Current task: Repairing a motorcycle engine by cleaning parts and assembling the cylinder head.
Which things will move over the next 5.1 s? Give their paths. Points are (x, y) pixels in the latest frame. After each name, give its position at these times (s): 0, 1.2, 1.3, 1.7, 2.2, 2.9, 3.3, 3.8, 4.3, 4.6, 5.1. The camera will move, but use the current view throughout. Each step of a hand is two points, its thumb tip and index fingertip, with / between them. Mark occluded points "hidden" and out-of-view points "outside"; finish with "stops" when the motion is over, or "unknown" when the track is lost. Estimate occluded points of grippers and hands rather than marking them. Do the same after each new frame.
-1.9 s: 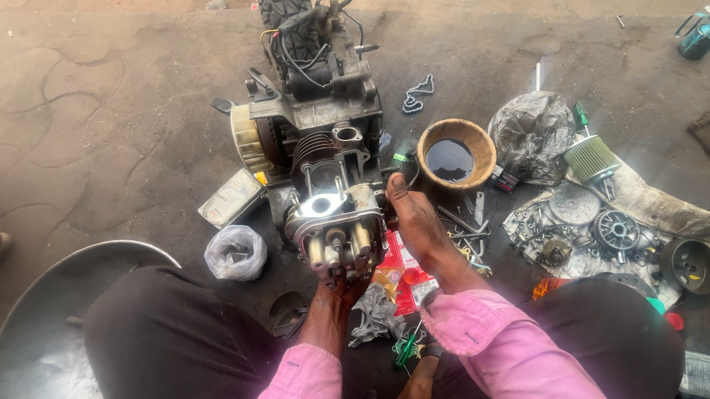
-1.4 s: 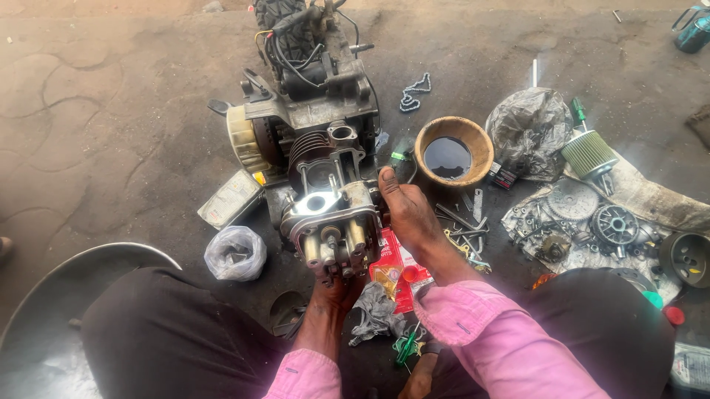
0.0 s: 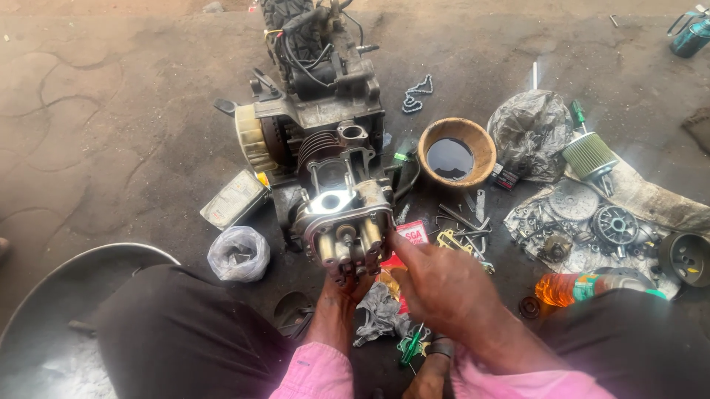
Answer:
metal cylinder head: (343, 228) (332, 226) (332, 225) (332, 225) (332, 222) (330, 220) (327, 219) (329, 221) (326, 215) (322, 216) (329, 216)
green-handled screwdriver: (413, 345) (413, 345) (413, 345) (413, 345) (413, 345) (413, 345) (413, 345) (413, 345) (417, 301) (426, 296) (476, 269)
left hand: (336, 242)/(349, 242) (337, 239)/(359, 236) (334, 239)/(354, 235) (331, 241)/(354, 232) (323, 244)/(362, 230) (337, 240)/(363, 232) (333, 242)/(359, 234) (333, 235)/(348, 230) (334, 229)/(346, 231) (328, 231)/(346, 231) (308, 238)/(347, 236)
right hand: (396, 276)/(393, 235) (375, 268)/(379, 256) (377, 266)/(382, 254) (373, 251)/(379, 249) (379, 251)/(376, 244) (385, 268)/(386, 249) (388, 277)/(373, 239) (407, 337)/(404, 332) (394, 336)/(397, 330) (382, 336)/(384, 329) (448, 306)/(443, 294)

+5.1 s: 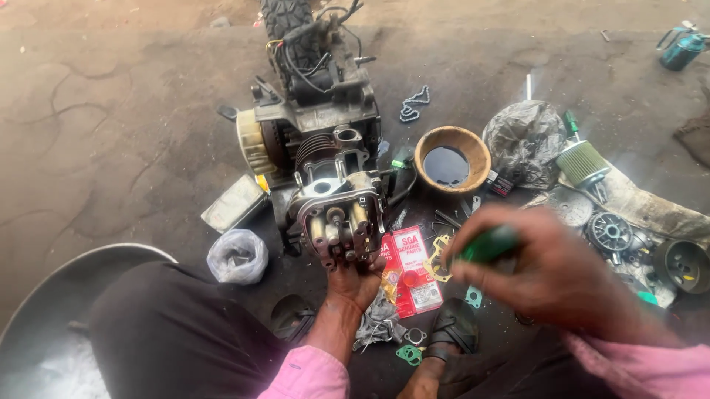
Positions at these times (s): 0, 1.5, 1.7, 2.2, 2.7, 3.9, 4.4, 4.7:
metal cylinder head: (336, 214) (329, 208) (327, 205) (324, 195) (326, 198) (319, 184) (335, 199) (335, 199)
green-handled screwdriver: (479, 248) (402, 184) (417, 180) (425, 187) (430, 207) (362, 224) (441, 192) (457, 186)
left hand: (315, 235)/(354, 234) (335, 223)/(357, 218) (332, 223)/(356, 217) (335, 219)/(355, 214) (284, 229)/(310, 233) (281, 193)/(327, 207) (357, 232)/(375, 233) (352, 227)/(364, 222)
right hand: (453, 295)/(448, 284) (378, 198)/(394, 197) (390, 196)/(403, 196) (400, 197)/(408, 186) (414, 210)/(407, 201) (371, 219)/(377, 220) (420, 185)/(436, 177) (430, 182)/(444, 176)

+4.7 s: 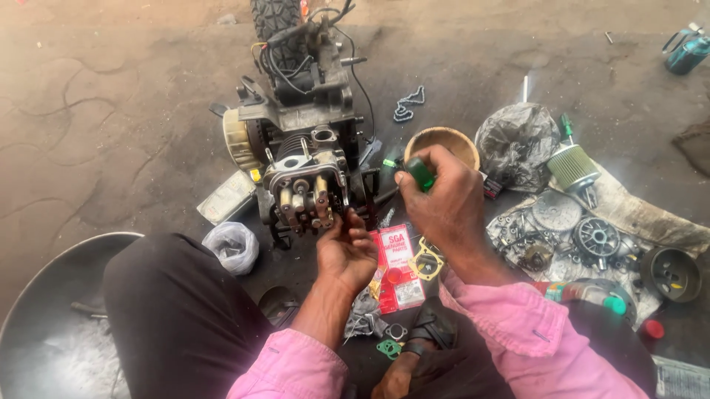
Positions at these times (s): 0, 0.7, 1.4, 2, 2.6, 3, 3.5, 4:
green-handled screwdriver: (415, 175) (374, 209) (364, 216) (370, 199) (366, 213) (364, 206) (370, 199) (382, 196)
left hand: (338, 216)/(349, 212) (347, 227)/(353, 230) (350, 229)/(351, 234) (347, 224)/(353, 230) (352, 225)/(358, 229) (348, 223)/(353, 232) (350, 221)/(356, 229) (351, 221)/(360, 230)
right hand: (400, 172)/(413, 167) (361, 213)/(366, 215) (351, 222)/(357, 226) (353, 198)/(353, 203) (351, 227)/(345, 182) (353, 215)/(361, 221) (356, 206)/(360, 218) (356, 207)/(355, 208)

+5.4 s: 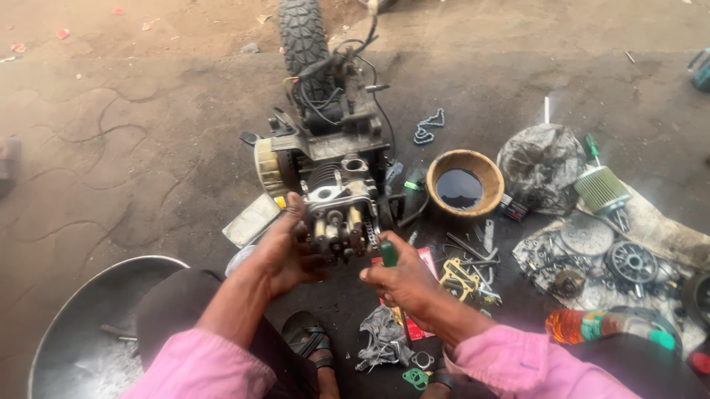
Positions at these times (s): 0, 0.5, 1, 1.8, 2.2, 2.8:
green-handled screwdriver: (389, 259) (384, 276) (384, 278) (387, 264) (377, 294) (385, 272)
left hand: (292, 201)/(316, 221) (315, 200)/(315, 216) (310, 195)/(314, 210) (267, 209)/(272, 212) (300, 261)/(291, 251) (301, 267)/(290, 254)
right hand: (360, 276)/(366, 249) (354, 288)/(363, 257) (359, 289)/(367, 256) (361, 283)/(367, 232) (355, 309)/(371, 243) (360, 291)/(368, 234)

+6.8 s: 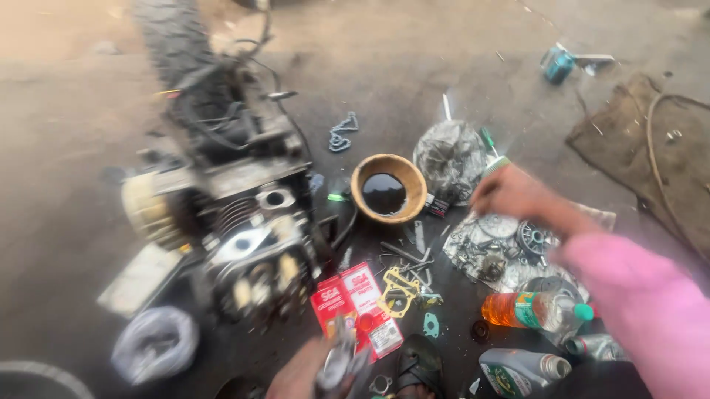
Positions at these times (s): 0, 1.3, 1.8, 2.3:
grey cleaning rag: (339, 360) outside outside outside
long steel bolts: hidden (328, 277) (321, 289) (322, 290)
left hand: (340, 367)/(347, 338) outside outside outside
right hand: (479, 212)/(473, 208) (358, 295)/(357, 286) (333, 317)/(334, 310) (333, 313)/(343, 315)

